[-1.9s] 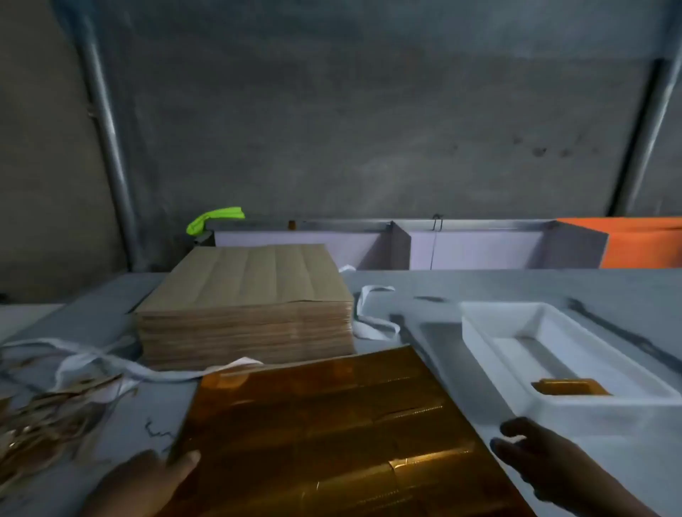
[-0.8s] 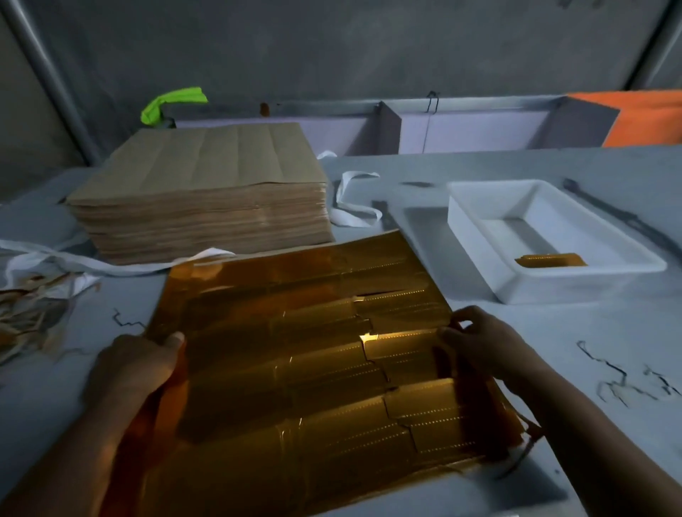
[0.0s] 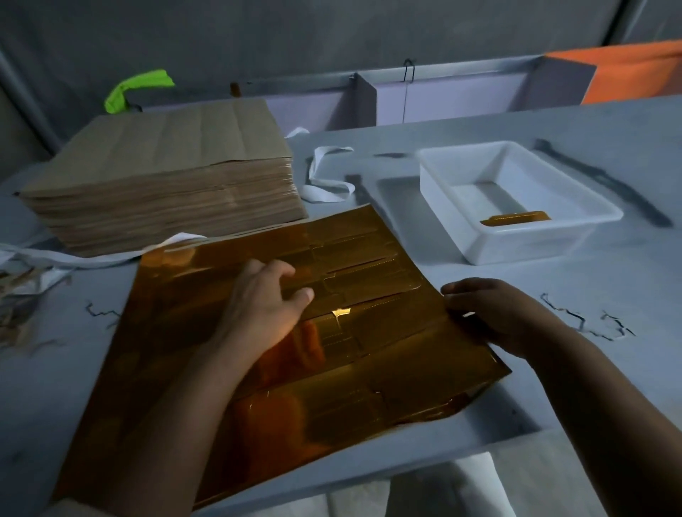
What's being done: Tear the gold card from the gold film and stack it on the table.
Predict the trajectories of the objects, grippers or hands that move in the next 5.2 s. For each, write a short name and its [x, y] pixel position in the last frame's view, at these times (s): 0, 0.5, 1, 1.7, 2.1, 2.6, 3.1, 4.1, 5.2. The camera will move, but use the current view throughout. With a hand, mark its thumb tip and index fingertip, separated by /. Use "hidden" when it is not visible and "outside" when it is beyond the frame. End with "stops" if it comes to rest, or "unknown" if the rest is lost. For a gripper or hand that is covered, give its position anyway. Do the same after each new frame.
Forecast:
large die-cut gold film sheet: [272, 346] [266, 340] [268, 335] [269, 340] [268, 339] [264, 341] [268, 342] [265, 338] [260, 339]
gold card: hidden hidden hidden [428, 370] [433, 364] [436, 343] [430, 343] [354, 287] [341, 296]
left hand: [309, 287]/[294, 260] [378, 308]/[369, 287] [421, 417]/[403, 313] [406, 444]/[395, 332] [405, 440]/[394, 333] [406, 420]/[390, 332] [412, 359]/[395, 312] [312, 297]/[315, 287] [296, 306]/[300, 295]
right hand: [444, 300]/[438, 295] [445, 285]/[438, 300] [448, 330]/[444, 324] [459, 348]/[445, 330] [469, 342]/[446, 322] [478, 335]/[460, 324] [465, 334]/[448, 319] [463, 314]/[450, 327] [430, 321]/[431, 327]

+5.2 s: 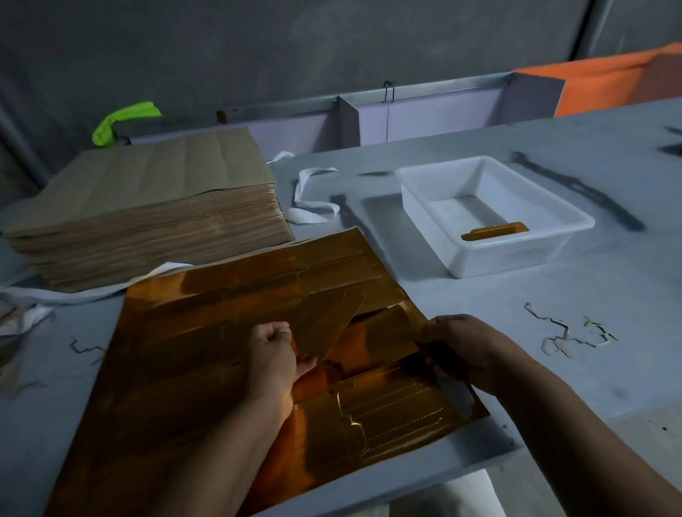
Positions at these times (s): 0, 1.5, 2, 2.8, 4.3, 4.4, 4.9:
large die-cut gold film sheet: [245, 368] [248, 367] [249, 358] [252, 356] [248, 358] stops
gold card: [328, 318] [333, 287] [384, 304] [378, 294] [393, 329] [393, 329] [388, 327]
gold card: [375, 339] [384, 331] [395, 331] [383, 313] hidden hidden hidden
left hand: [284, 330]/[287, 319] [308, 310]/[313, 309] [341, 317]/[351, 312] [329, 314]/[337, 307] [352, 360]/[349, 302] [349, 358]/[346, 302] [326, 336]/[341, 303]
right hand: [417, 337]/[419, 343] [429, 329]/[426, 337] [423, 313]/[415, 332] [423, 310]/[423, 332] [426, 318]/[426, 313] stops

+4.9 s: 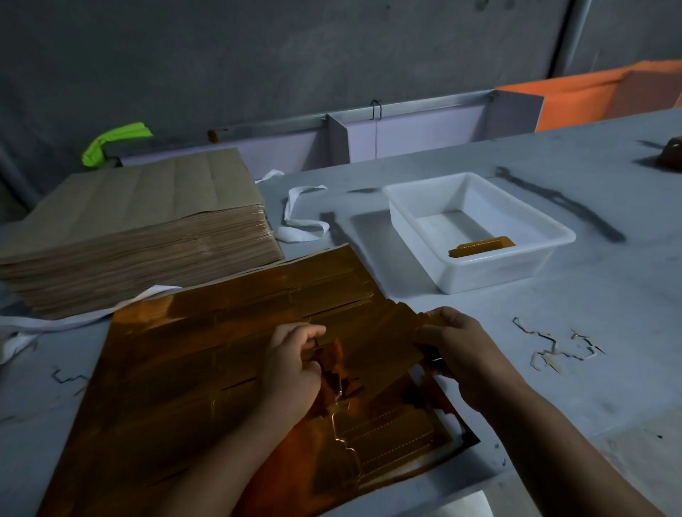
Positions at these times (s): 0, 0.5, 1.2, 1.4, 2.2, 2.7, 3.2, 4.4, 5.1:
gold card: [375, 350] [372, 341] [390, 318] [397, 318] [471, 323] [466, 314] stops
gold card: hidden hidden hidden hidden hidden hidden [351, 319] [337, 328] [340, 298]
left hand: [316, 358]/[330, 324] [320, 347]/[327, 334] [321, 352]/[332, 351] [319, 348]/[331, 342] [334, 343]/[325, 324] [342, 342]/[327, 318] [332, 334]/[308, 299] [307, 333]/[300, 305] [314, 274]/[323, 291]
right hand: [415, 336]/[414, 331] [403, 324]/[406, 326] [420, 302]/[422, 304] [425, 301]/[426, 305] [488, 315]/[491, 322] [482, 297]/[501, 282] [386, 315]/[387, 292] [356, 325]/[358, 322] [356, 313]/[346, 301]

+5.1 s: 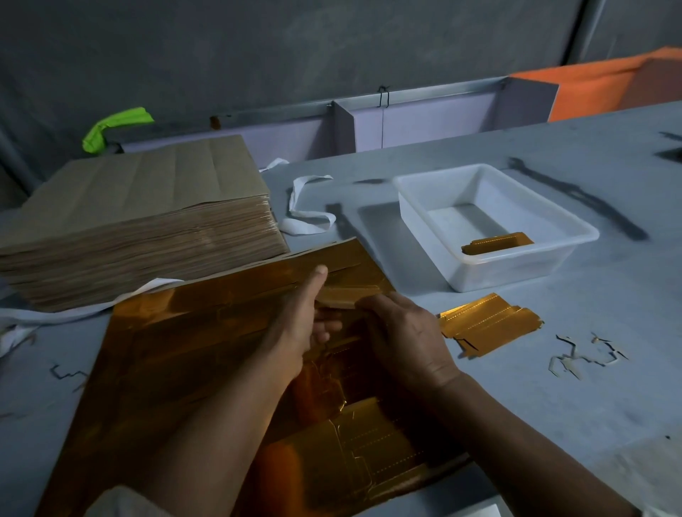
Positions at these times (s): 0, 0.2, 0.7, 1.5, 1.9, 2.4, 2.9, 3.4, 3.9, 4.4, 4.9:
gold card: [350, 297] [352, 301] [351, 301] [344, 311] [341, 316] [340, 295] [433, 308] [491, 307] stops
left hand: [321, 271]/[330, 289] [333, 305]/[305, 288] [329, 309]/[302, 289] [319, 318]/[302, 298] [313, 319]/[303, 300] [315, 307]/[307, 294] [337, 314]/[334, 304] [322, 315]/[308, 293] [318, 305]/[285, 275] [332, 320]/[286, 280] [335, 327]/[290, 287]
right hand: [365, 313]/[355, 300] [388, 296]/[383, 271] [402, 285]/[399, 306] [400, 274]/[394, 299] [388, 287]/[386, 299] [411, 254]/[399, 279] [473, 286]/[459, 287] [516, 295]/[522, 281] [389, 271]/[398, 263] [372, 277]/[376, 283] [377, 288]/[376, 286]

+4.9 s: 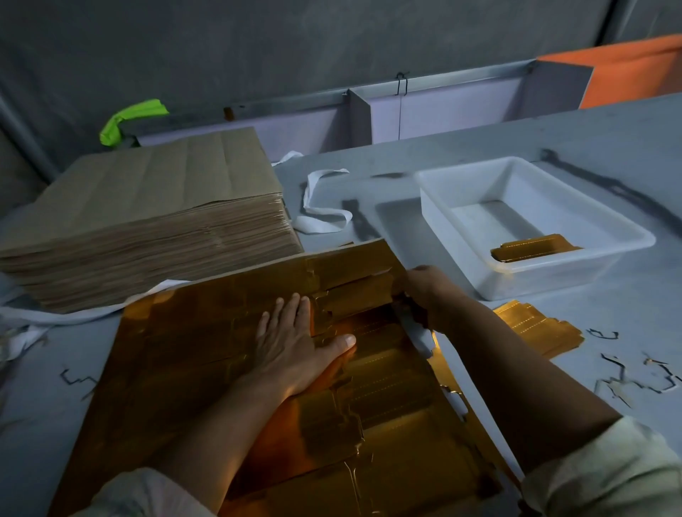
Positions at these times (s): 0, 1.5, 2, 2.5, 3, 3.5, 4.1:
gold card: [357, 296] [359, 290] [356, 296] [352, 305] [355, 303] [349, 313] [433, 295]
left hand: [352, 337]/[304, 291] [330, 304]/[314, 279] [324, 311]/[315, 281] [318, 317]/[306, 287] [318, 312]/[320, 286] [318, 281]/[320, 291] [320, 296]/[321, 297]
right hand: [397, 295]/[396, 292] [401, 272]/[398, 288] [389, 239]/[383, 267] [389, 265]/[389, 279] [399, 241]/[406, 253] [371, 300]/[368, 288] [444, 270]/[435, 258]

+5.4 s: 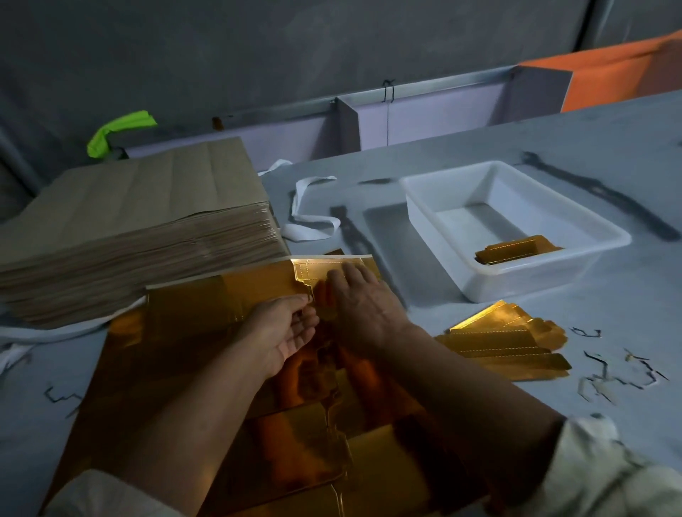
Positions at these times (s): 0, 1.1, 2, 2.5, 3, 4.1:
large die-cut gold film sheet: [245, 389] [245, 380] [239, 383] [234, 376] [243, 381] [244, 393]
gold card: [332, 274] [332, 291] [366, 245] [397, 224] [349, 286] [323, 279]
left hand: [308, 299]/[315, 298] [299, 301]/[294, 279] [330, 273]/[318, 231] [351, 300]/[341, 274] [360, 229]/[358, 249] [298, 285]/[293, 278]
right hand: [324, 316]/[330, 273] [346, 281]/[346, 275] [380, 243]/[367, 242] [415, 223]/[397, 218] [359, 260]/[344, 240] [398, 268]/[394, 289]

